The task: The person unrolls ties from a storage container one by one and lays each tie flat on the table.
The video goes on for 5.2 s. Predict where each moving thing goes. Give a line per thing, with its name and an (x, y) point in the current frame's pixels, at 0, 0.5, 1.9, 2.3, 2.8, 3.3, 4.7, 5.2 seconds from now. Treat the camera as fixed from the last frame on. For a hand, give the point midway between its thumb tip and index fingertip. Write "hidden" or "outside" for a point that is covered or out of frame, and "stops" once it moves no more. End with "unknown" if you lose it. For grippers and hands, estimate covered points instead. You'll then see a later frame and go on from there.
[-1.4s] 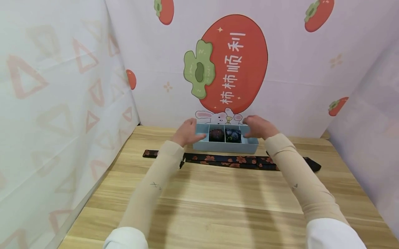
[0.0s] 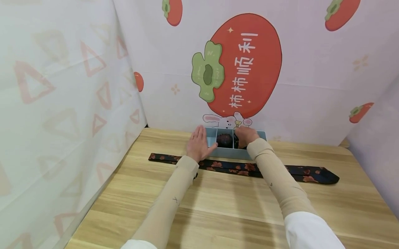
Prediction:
navy tie with blue and yellow floral pattern: (236, 141) (236, 142) (240, 137) (242, 132) (245, 135) (241, 164) (242, 192) (243, 192)
right hand: (239, 145) (239, 144) (241, 139) (240, 128) (242, 126) (249, 162) (247, 192) (255, 190)

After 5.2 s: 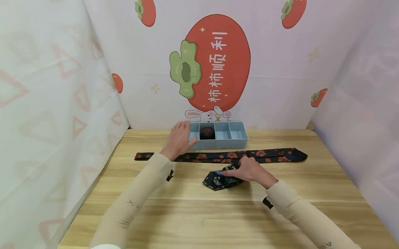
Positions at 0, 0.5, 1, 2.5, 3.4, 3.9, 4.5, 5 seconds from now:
navy tie with blue and yellow floral pattern: (223, 178) (226, 179) (226, 180) (229, 178) (225, 179) (226, 179) (229, 178) (232, 179)
left hand: (193, 130) (215, 167) (222, 182) (213, 182) stops
right hand: (234, 175) (238, 168) (225, 174) (249, 173) (235, 175) (241, 176) (250, 175) (260, 174)

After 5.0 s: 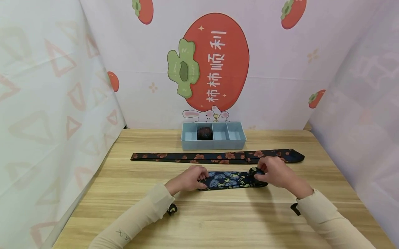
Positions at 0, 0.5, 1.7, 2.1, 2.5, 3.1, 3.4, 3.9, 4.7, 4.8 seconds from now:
left hand: (208, 183) (207, 183) (199, 184) (199, 184) (199, 183) (199, 183) (198, 183) (194, 183) (183, 184) (183, 184)
right hand: (258, 175) (269, 174) (255, 176) (262, 175) (268, 174) (276, 173) (268, 173) (268, 176) (263, 175) (260, 176)

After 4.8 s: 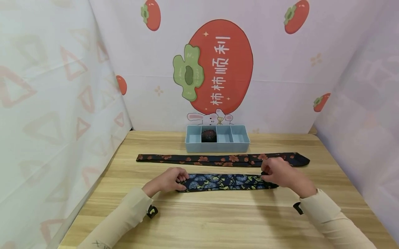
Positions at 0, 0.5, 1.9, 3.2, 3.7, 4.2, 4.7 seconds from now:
left hand: (187, 185) (187, 185) (177, 187) stops
right hand: (263, 178) (269, 179) (267, 179) (280, 175) (281, 177) (292, 177) (286, 176)

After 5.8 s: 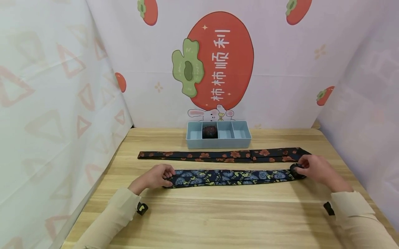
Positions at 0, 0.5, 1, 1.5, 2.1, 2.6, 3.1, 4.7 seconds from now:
left hand: (173, 182) (172, 182) (166, 182) (164, 182) (162, 181) (158, 181) (158, 181) (153, 181)
right hand: (300, 170) (306, 168) (294, 171) (303, 170) (295, 169) (298, 171) (309, 169) (306, 169)

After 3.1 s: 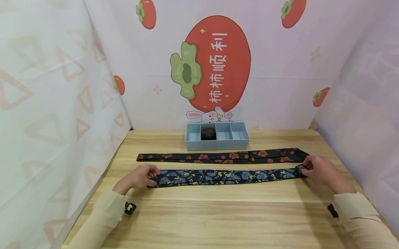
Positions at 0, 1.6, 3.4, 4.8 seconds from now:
left hand: (156, 182) (152, 182) (153, 168) (197, 131)
right hand: (306, 170) (303, 169) (304, 156) (209, 132)

